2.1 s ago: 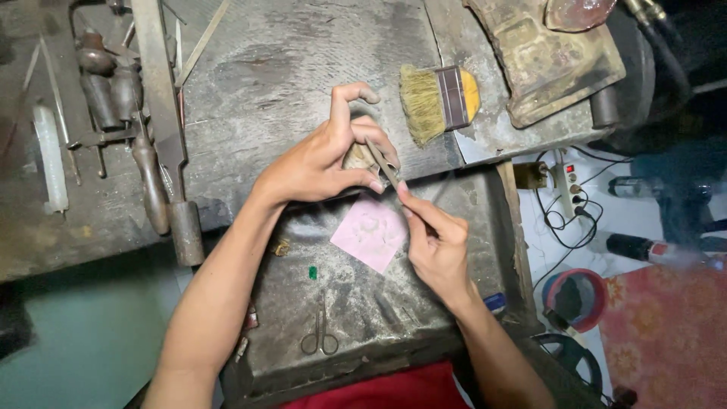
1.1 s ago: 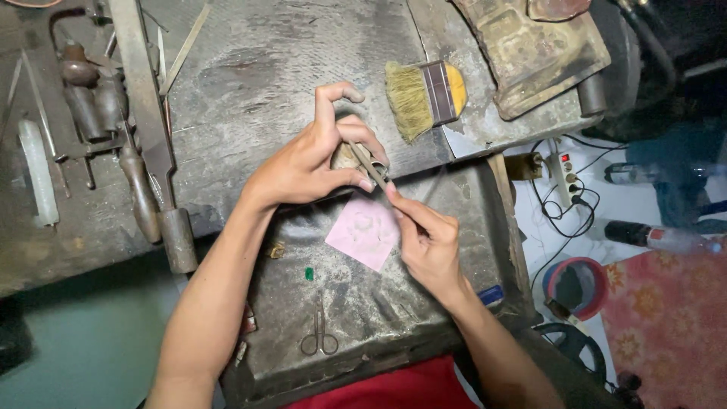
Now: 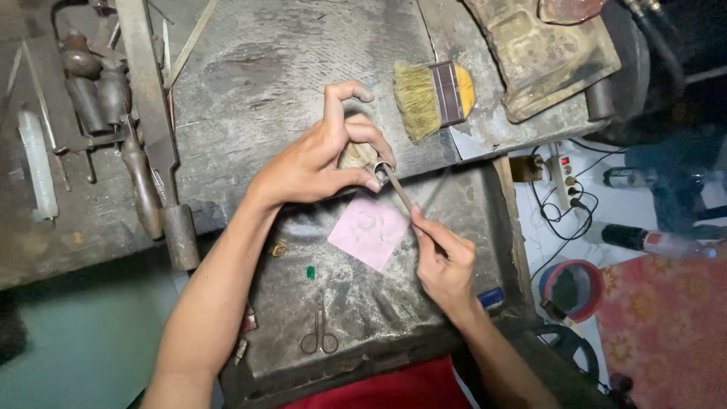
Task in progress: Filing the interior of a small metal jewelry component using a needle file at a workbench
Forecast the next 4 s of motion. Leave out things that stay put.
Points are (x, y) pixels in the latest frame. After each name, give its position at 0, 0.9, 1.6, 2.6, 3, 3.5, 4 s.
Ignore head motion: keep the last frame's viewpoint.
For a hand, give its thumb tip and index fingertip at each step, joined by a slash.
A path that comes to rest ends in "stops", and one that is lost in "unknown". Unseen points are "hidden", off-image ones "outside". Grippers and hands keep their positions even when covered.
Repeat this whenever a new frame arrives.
metal needle file: (403, 197) (389, 179) (400, 197) (394, 188) (400, 203) (397, 200) (394, 193)
right hand: (421, 230)/(411, 215) (410, 219)/(401, 197) (417, 231)/(407, 216) (413, 224)/(404, 204) (416, 235)/(406, 219) (415, 230)/(404, 213) (415, 224)/(404, 210)

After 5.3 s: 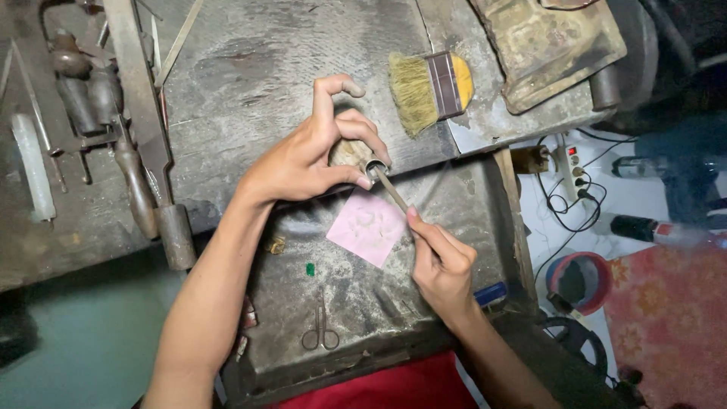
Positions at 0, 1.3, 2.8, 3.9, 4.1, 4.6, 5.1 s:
metal needle file: (399, 200) (398, 194) (403, 201) (383, 175) (396, 194) (399, 195) (402, 197)
right hand: (419, 229)/(409, 213) (417, 232)/(411, 210) (421, 234)/(412, 218) (405, 214)/(398, 191) (416, 228)/(410, 208) stops

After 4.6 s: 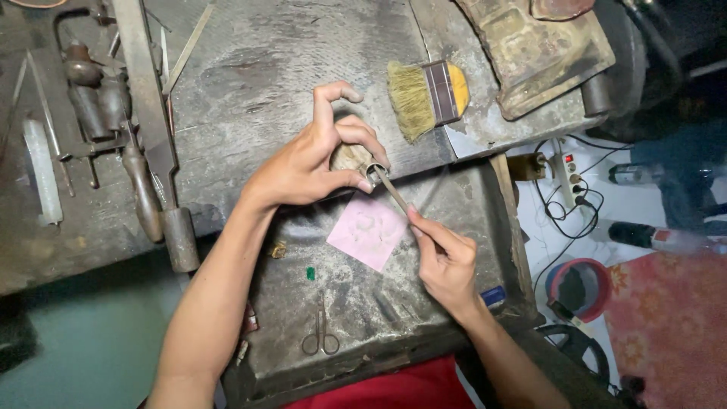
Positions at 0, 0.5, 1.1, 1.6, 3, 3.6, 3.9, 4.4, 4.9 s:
metal needle file: (398, 199) (400, 201) (394, 192) (390, 184) (387, 178) (379, 171) (391, 188) (385, 177) (381, 179)
right hand: (419, 230)/(410, 212) (419, 232)/(413, 212) (411, 225)/(406, 205) (408, 218)/(403, 198) (408, 217)/(402, 193) (405, 212)/(394, 189) (409, 221)/(402, 203) (406, 216)/(397, 195) (404, 214)/(394, 195)

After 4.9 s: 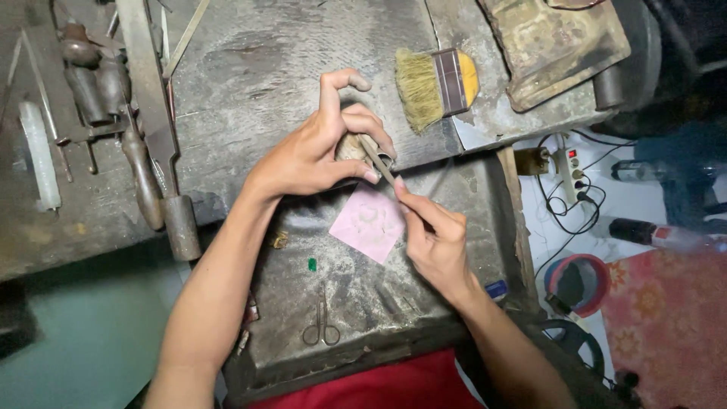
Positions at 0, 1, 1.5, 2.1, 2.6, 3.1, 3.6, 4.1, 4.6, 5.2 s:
metal needle file: (384, 170) (376, 156) (377, 162) (393, 188) (399, 188) (405, 195) (405, 196) (404, 199) (402, 194) (389, 167)
right hand: (407, 207)/(397, 186) (402, 197)/(393, 177) (406, 204)/(393, 182) (413, 225)/(406, 202) (418, 227)/(412, 203) (426, 231)/(417, 212) (423, 233)/(418, 214) (421, 230)/(415, 212) (420, 226)/(411, 207) (412, 207)/(404, 186)

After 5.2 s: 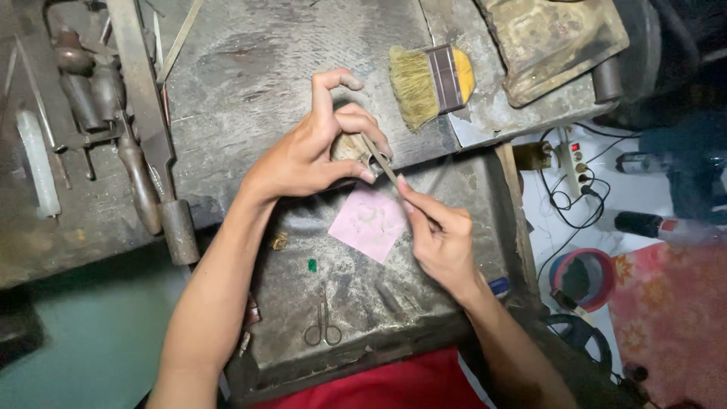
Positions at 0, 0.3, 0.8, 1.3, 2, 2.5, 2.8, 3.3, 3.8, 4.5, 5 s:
metal needle file: (385, 166) (404, 197) (402, 193) (399, 191) (378, 157) (382, 161) (393, 176) (390, 165) (388, 156) (395, 197) (395, 197)
right hand: (409, 206)/(400, 184) (423, 233)/(417, 211) (421, 228)/(414, 210) (414, 225)/(408, 207) (401, 203)/(391, 183) (405, 203)/(396, 181) (411, 210)/(403, 194) (408, 205)/(397, 189) (409, 199)/(395, 179) (410, 233)/(402, 215) (410, 230)/(401, 215)

